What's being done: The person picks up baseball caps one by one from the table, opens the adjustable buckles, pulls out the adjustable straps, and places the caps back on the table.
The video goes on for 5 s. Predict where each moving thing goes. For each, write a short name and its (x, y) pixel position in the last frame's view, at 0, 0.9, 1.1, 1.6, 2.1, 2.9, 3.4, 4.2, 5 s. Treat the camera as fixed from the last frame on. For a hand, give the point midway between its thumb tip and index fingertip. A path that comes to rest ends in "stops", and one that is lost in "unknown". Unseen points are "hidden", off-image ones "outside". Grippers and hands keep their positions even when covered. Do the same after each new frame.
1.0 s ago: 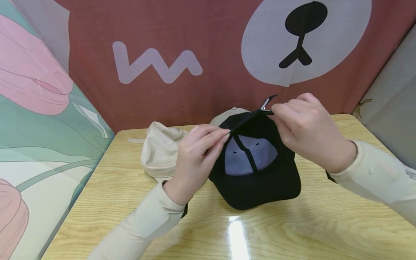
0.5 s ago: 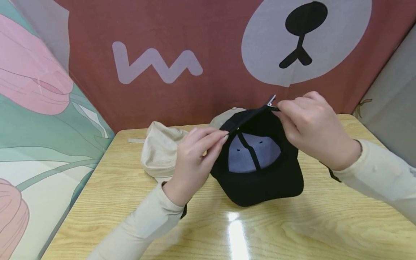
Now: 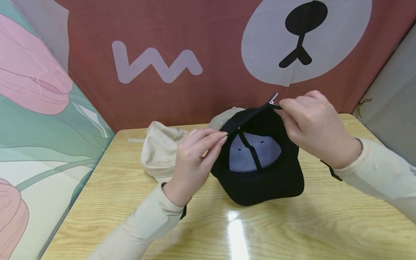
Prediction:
black baseball cap: (258, 155) (258, 145) (257, 147) (254, 150) (251, 157) (239, 153) (236, 149) (233, 139) (265, 136)
left hand: (228, 138) (221, 141) (219, 144) (214, 148) (213, 149) (202, 143) (194, 141) (185, 136) (210, 148)
right hand: (283, 112) (283, 109) (282, 109) (282, 112) (276, 123) (271, 145) (282, 142) (279, 157) (317, 150)

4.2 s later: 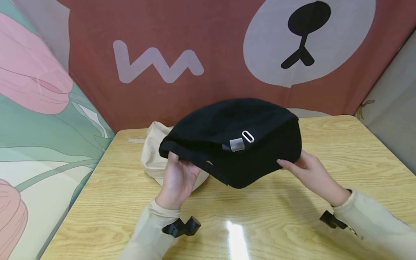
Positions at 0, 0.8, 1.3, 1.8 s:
black baseball cap: (235, 140) (267, 138) (299, 145) hidden
left hand: (186, 137) (211, 149) (219, 162) unknown
right hand: (281, 159) (320, 152) (370, 147) unknown

